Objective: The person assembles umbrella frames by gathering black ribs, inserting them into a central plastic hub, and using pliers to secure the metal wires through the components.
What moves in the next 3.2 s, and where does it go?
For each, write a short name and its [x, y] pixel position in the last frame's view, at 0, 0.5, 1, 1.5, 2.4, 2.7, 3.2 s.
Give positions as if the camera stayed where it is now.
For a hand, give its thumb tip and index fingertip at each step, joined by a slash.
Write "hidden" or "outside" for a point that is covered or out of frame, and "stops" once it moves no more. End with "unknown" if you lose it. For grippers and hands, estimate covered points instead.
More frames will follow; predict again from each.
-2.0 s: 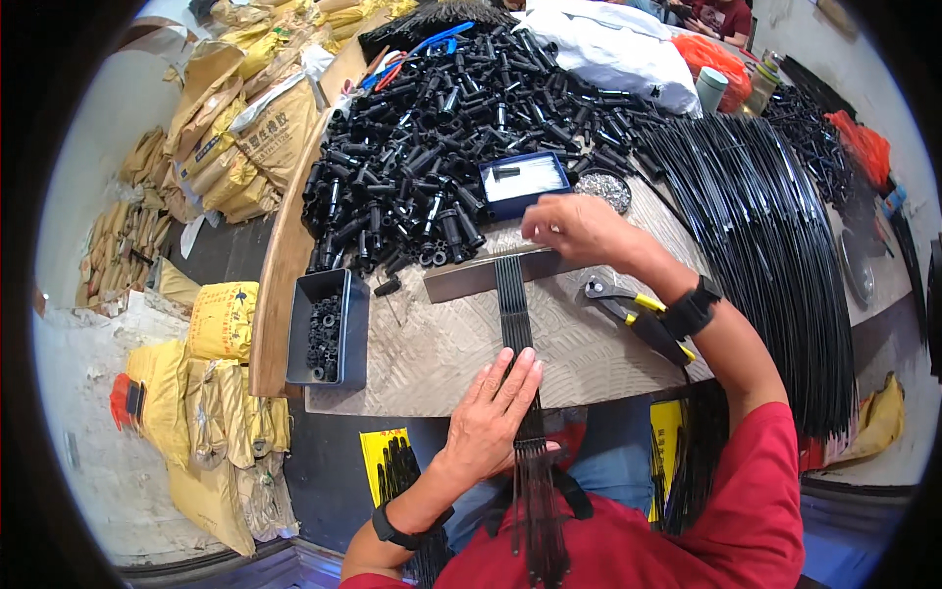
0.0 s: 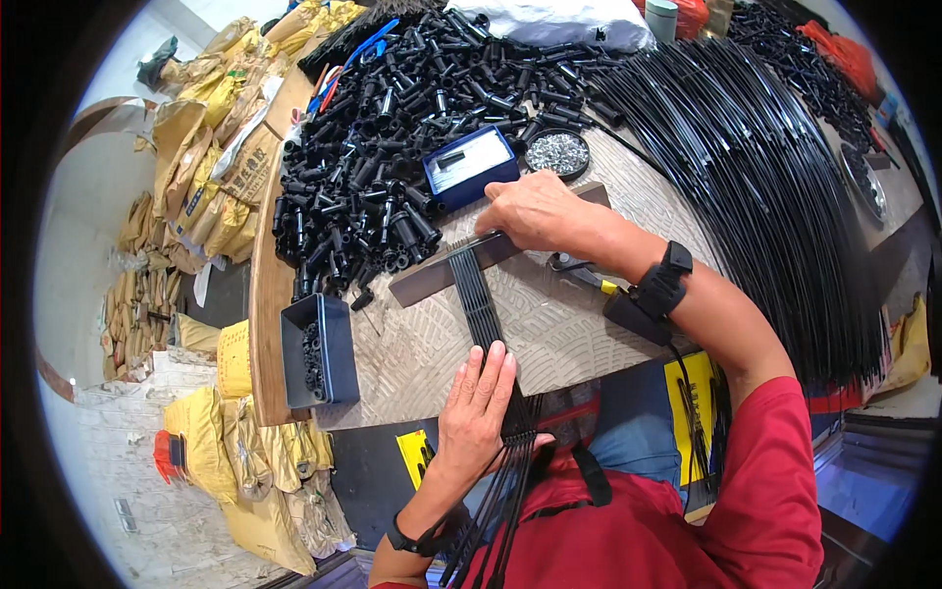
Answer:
bundle of black umbrella ribs: hidden [513, 399] [516, 397] [511, 344] [464, 428] [457, 448] [447, 441]
thin silver wire: [469, 243] [469, 242] [453, 250] [444, 218] [391, 319] [384, 346] [367, 332]
thin silver wire: hidden hidden hidden hidden [546, 502] [506, 450] [504, 448]
right hand: [507, 227]/[484, 229] [492, 226]/[483, 226] [489, 226]/[476, 213] [481, 146]/[484, 150] [590, 484]/[566, 506] [569, 433]/[518, 470] [585, 433]/[501, 475]

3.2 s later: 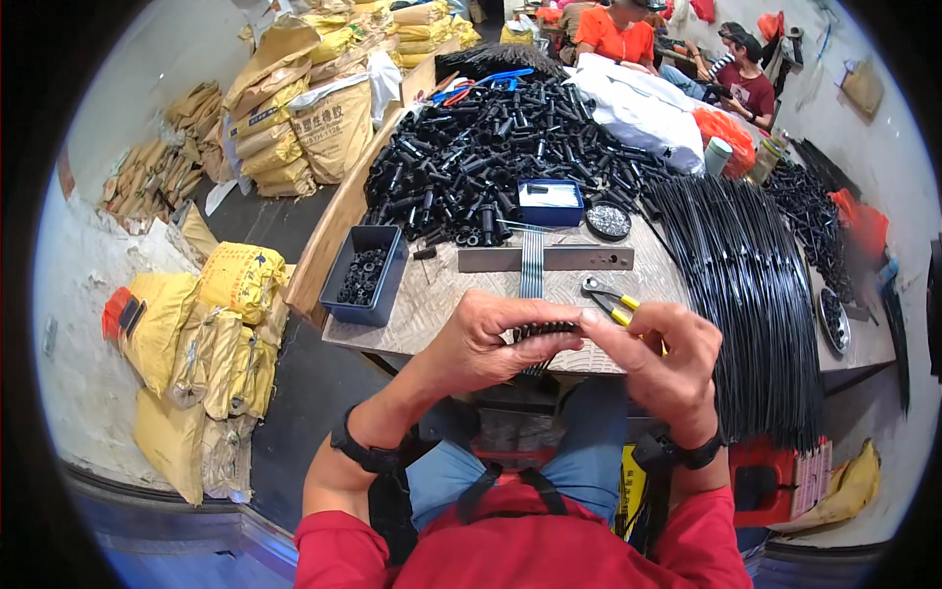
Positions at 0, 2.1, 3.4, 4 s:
bundle of black umbrella ribs: [534, 317] [569, 426] [498, 410] [519, 385]
thin silver wire: [525, 225] hidden [503, 393] [499, 369]
thin silver wire: [577, 325] hidden [492, 401] hidden
left hand: [565, 343]/[583, 317] [502, 399]/[484, 366] [508, 417]/[522, 409] [479, 380]/[542, 387]
right hand: [618, 344]/[589, 320] [704, 556]/[713, 537] [507, 468]/[498, 456] [557, 378]/[515, 375]

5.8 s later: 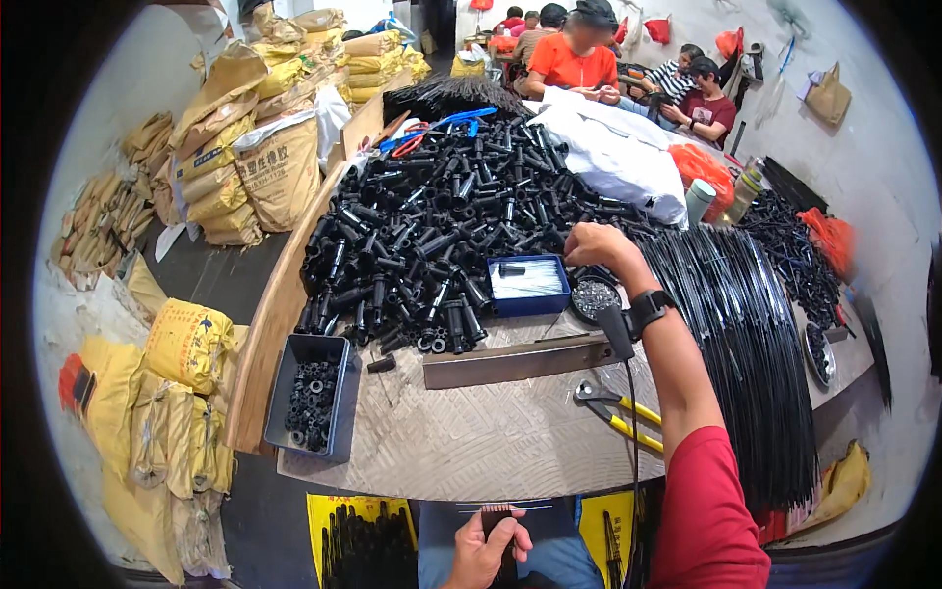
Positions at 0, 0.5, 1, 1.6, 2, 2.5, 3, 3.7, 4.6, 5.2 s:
bundle of black umbrella ribs: [500, 552] [500, 560] [503, 576] outside outside outside outside outside outside outside
short black plastic hub: hidden hidden hidden [541, 472] [527, 490] [524, 499] [515, 517] [517, 520] [494, 518] [477, 529]
long black plastic runner tube: hidden [586, 205] [590, 309] [580, 474] [567, 478] [559, 485] [548, 497] [553, 493] [555, 533] [543, 551]
thin silver wire: [500, 504] [496, 499] [502, 505] [522, 498] [535, 509] [528, 520] [547, 527] [550, 521] [521, 516] [509, 530]
thin silver wire: [505, 509] [499, 505] [502, 509] [529, 506] [541, 516] [538, 525] [549, 534] [548, 529] [519, 525] [510, 538]
left hand: [509, 517]/[514, 520] [502, 514]/[510, 510] [508, 517]/[515, 511] [492, 512]/[511, 508] [520, 534]/[519, 526] [519, 547]/[510, 533] [529, 554]/[513, 530] [526, 547]/[511, 523] [506, 544]/[488, 524] [487, 558]/[471, 539]
right hand: [574, 259]/[569, 255] [586, 192]/[581, 184] [523, 267]/[523, 260] [550, 477]/[534, 459] [535, 478]/[520, 467] [528, 481]/[518, 475] [509, 505]/[510, 498] [515, 515]/[514, 505] [518, 545]/[513, 524] [496, 562]/[496, 547]

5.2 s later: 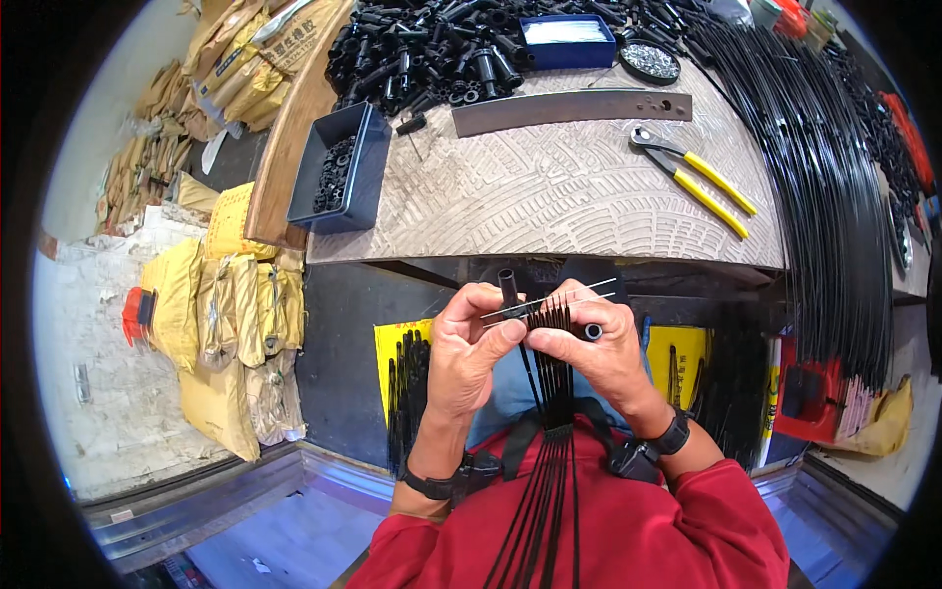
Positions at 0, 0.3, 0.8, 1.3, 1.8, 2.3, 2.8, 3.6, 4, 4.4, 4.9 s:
short black plastic hub: [509, 292] [498, 293] [503, 297] [514, 298] [578, 293] [574, 285] [568, 290] [570, 286] [560, 286] [552, 287] [509, 299]
long black plastic runner tube: [592, 333] [584, 343] [582, 341] [582, 328] [676, 231] [568, 237] [569, 237] [564, 238] [556, 241] [554, 241] [494, 252]
thin silver wire: [551, 297] [545, 301] [546, 307] [546, 296] [598, 302] [598, 293] [593, 289] [588, 287] [569, 284] [566, 286] [543, 285]
thin silver wire: [551, 308] [545, 311] [542, 315] [550, 302] [599, 308] [595, 301] [590, 297] [586, 294] [574, 293] [562, 292] [547, 291]
left hand: [520, 333]/[502, 306] [512, 328]/[499, 309] [504, 328]/[507, 296] [510, 328]/[515, 297] [557, 321]/[569, 287] [565, 313]/[567, 291] [567, 309]/[568, 273] [566, 307]/[565, 270] [562, 301]/[558, 267] [551, 305]/[553, 277] [503, 312]/[514, 278]
right hand: [532, 343]/[534, 320] [524, 343]/[526, 322] [533, 338]/[534, 324] [534, 332]/[530, 331] [721, 192]/[660, 210] [564, 245]/[544, 203] [549, 247]/[565, 219] [573, 254]/[539, 198] [561, 258]/[532, 202] [554, 275]/[543, 173] [527, 322]/[535, 303]

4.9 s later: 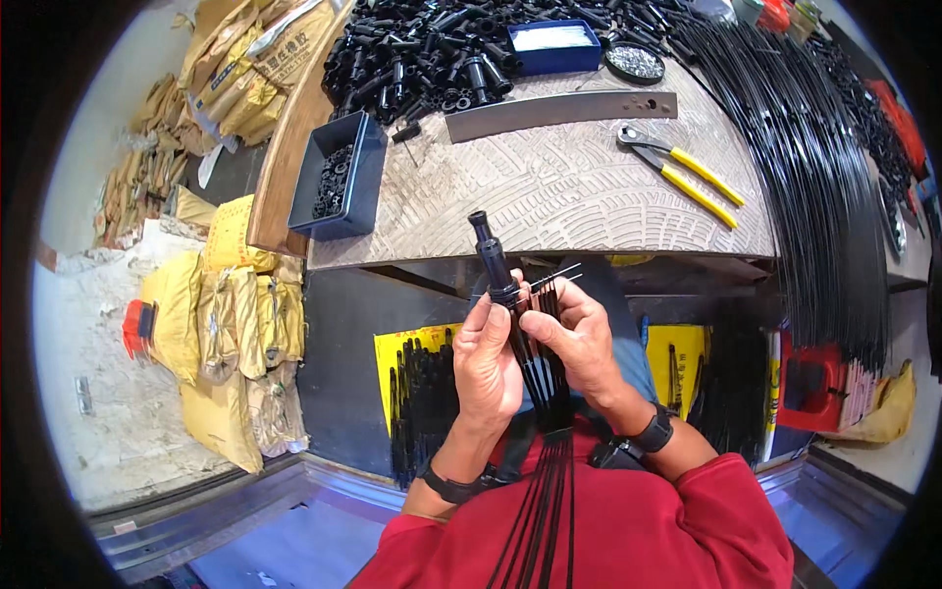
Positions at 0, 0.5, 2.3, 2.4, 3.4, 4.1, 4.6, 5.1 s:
bundle of black umbrella ribs: [552, 412] [559, 416] [406, 378] [407, 378] [399, 382] [402, 386] [399, 392] [392, 384]
short black plastic hub: [505, 296] [492, 310] [414, 341] [415, 340] [424, 352] [425, 349] [416, 354] [403, 355]
long black plastic runner tube: [489, 250] [474, 265] [374, 318] [375, 318] [385, 334] [385, 330] [376, 342] [358, 341]
thin silver wire: [537, 281] [525, 295] [434, 322] [435, 322] [445, 343] [450, 339] [434, 350] [419, 357]
left hand: [499, 308]/[510, 276] [485, 328]/[509, 285] [404, 353]/[392, 325] [406, 355]/[394, 325] [420, 373]/[400, 337] [420, 370]/[407, 341] [401, 370]/[401, 339] [393, 363]/[389, 344]
right hand: [523, 317]/[530, 299] [518, 329]/[513, 325] [439, 350]/[441, 338] [438, 350]/[439, 340] [435, 372]/[423, 328] [440, 367]/[429, 338] [427, 367]/[435, 331] [432, 368]/[434, 353]

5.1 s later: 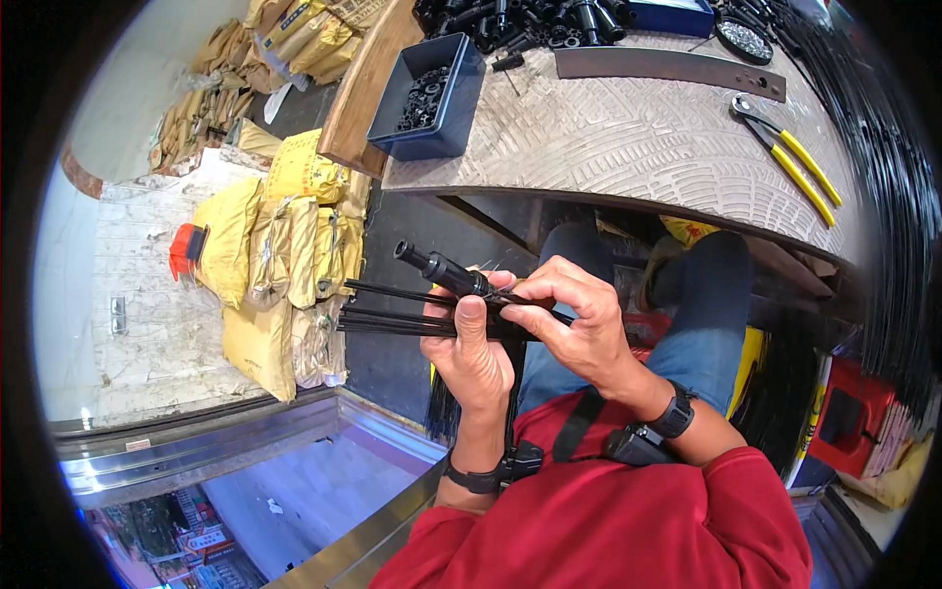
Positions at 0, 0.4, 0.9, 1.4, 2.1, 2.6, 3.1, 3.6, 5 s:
bundle of black umbrella ribs: [464, 321] [469, 324] [474, 325] [466, 342] [482, 349] [527, 313] [591, 273] [616, 270] [613, 404]
yellow-handled pliers: [786, 156] [786, 156] [786, 156] [786, 156] [786, 156] [786, 156] [777, 147] [771, 243] [734, 404]
short black plastic hub: [483, 290] [488, 296] [495, 303] [489, 322] [526, 331] [561, 307] [615, 276] [629, 273] [646, 389]
long black plastic runner tube: [434, 267] [442, 274] [444, 278] [441, 309] [485, 324] [529, 291] [614, 261] [643, 265] [646, 398]
thin silver wire: [500, 296] [506, 296] [507, 303] [507, 326] [545, 323] [578, 292] [639, 270] [657, 277] hidden
left hand: [472, 296]/[468, 276] [474, 308]/[480, 273] [462, 314]/[486, 282] [467, 348]/[499, 310] [518, 361]/[541, 316] [586, 302]/[572, 277] [640, 281]/[626, 266] [646, 290]/[649, 226] [654, 430]/[689, 368]
right hand: [511, 311]/[517, 294] [511, 315]/[520, 299] [515, 316]/[518, 303] [513, 343]/[532, 319] [540, 339]/[560, 301] [602, 304]/[595, 273] [785, 175]/[806, 168] [791, 250]/[772, 206] [733, 461]/[752, 373]

